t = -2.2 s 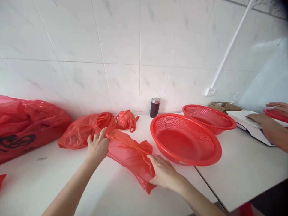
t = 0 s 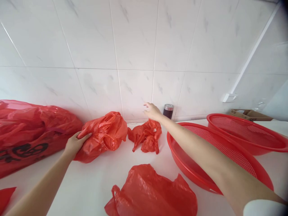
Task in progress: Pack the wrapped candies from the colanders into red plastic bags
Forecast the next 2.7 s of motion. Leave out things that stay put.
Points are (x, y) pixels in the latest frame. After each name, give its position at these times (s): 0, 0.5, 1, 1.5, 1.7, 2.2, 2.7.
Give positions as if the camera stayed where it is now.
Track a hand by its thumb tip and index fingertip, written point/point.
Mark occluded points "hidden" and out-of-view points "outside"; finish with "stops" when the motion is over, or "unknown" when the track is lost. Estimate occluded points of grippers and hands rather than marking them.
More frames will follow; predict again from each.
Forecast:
red bag stuffed with plastic bags: (101, 137) (103, 140) (100, 139) (95, 140) stops
large crumpled red plastic bag: (115, 128) (124, 132) (143, 122) (140, 130) (140, 130) (143, 123) (154, 125)
left hand: (93, 132)/(89, 132) (100, 132)/(96, 130) (90, 131)/(84, 129) (95, 127)/(87, 123) (122, 134)/(121, 123) (145, 138)/(146, 132) (180, 157)/(168, 142)
right hand: (143, 110)/(143, 106) (131, 129)/(123, 128) (153, 113)/(149, 112) (156, 118)/(151, 109) (176, 120)/(171, 117) (252, 145)/(245, 139) (251, 139)/(254, 138)

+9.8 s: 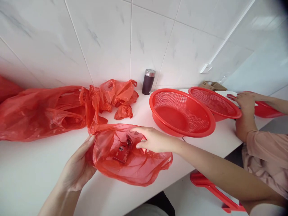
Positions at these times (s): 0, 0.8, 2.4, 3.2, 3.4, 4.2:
pink candy with white label: hidden hidden (169, 119) (126, 134) (125, 131) (121, 141)
left hand: (96, 140)/(102, 133) (99, 140)/(104, 133) (99, 137)/(97, 133) (105, 138)/(102, 136) (120, 144)/(121, 141) (116, 146)/(116, 155)
right hand: (139, 147)/(129, 132) (180, 132)/(177, 127) (164, 107)/(163, 107) (130, 127)/(124, 124) (129, 124)/(124, 121) (124, 128)/(131, 141)

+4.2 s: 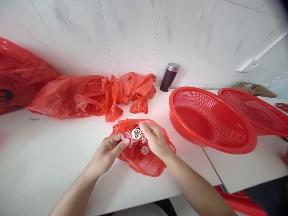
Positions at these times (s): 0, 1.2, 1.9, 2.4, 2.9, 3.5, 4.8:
pink candy with white label: (135, 135) (133, 138) (132, 138) (131, 138) (126, 134) (152, 138) hidden
red candy with round label: (145, 150) (145, 150) (145, 150) (145, 150) (145, 150) (145, 150) (136, 138)
left hand: (130, 140)/(129, 148) (126, 136)/(123, 149) (126, 136)/(123, 148) (127, 136)/(123, 148) (121, 131)/(119, 136) (128, 147)/(132, 147) (131, 142)/(134, 151)
right hand: (141, 123)/(145, 137) (135, 129)/(139, 144) (136, 131)/(140, 145) (133, 132)/(137, 143) (129, 135)/(133, 143) (151, 127)/(149, 130) (141, 124)/(137, 143)

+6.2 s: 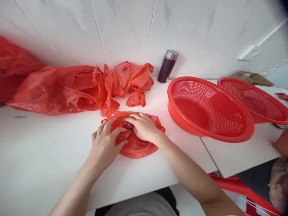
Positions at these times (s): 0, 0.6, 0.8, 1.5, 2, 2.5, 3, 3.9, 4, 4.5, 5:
dark red and silver candy: (129, 126) (130, 128) (133, 131) (135, 131) (138, 130) hidden hidden (144, 143) stops
red candy packet with black character: hidden hidden hidden hidden hidden hidden (125, 133) (128, 134) (132, 127) (128, 128) (130, 126)
left hand: (125, 138)/(126, 130) (129, 134)/(131, 136) (132, 139)/(132, 143) (132, 141)/(137, 141) (130, 137)/(135, 138) (123, 139)/(124, 129) (119, 137)/(120, 132) (120, 136)/(121, 132) (118, 138)/(121, 133) (123, 130)/(126, 135) (124, 132)/(127, 131)
right hand: (136, 124)/(125, 121) (131, 129)/(128, 132) (135, 118)/(141, 129) (135, 119)/(142, 131) (139, 119)/(147, 129) (131, 136)/(124, 129) (134, 132)/(127, 129) (133, 128)/(132, 130) (136, 122)/(136, 125) (134, 121)/(138, 128) (137, 128)/(137, 132)

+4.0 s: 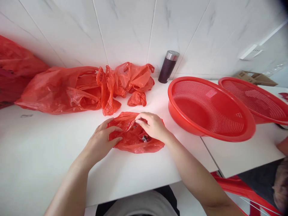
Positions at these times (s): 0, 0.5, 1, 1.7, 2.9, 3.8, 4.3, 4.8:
red plastic bag with handles: (136, 134) (136, 134) (136, 134) (132, 132) (122, 137) (140, 139) hidden hidden
red candy packet with black character: (132, 126) (128, 126) (131, 125) (137, 134) (127, 140) hidden hidden hidden
left hand: (119, 136)/(122, 132) (123, 129)/(126, 133) (124, 131)/(127, 130) (105, 127)/(104, 125) (99, 131)/(99, 125) (75, 85)/(77, 93) unknown
right hand: (137, 121)/(136, 124) (134, 120)/(138, 126) (137, 126)/(137, 130) (139, 134)/(145, 136) (156, 131)/(159, 118) (207, 50)/(202, 42) outside unknown

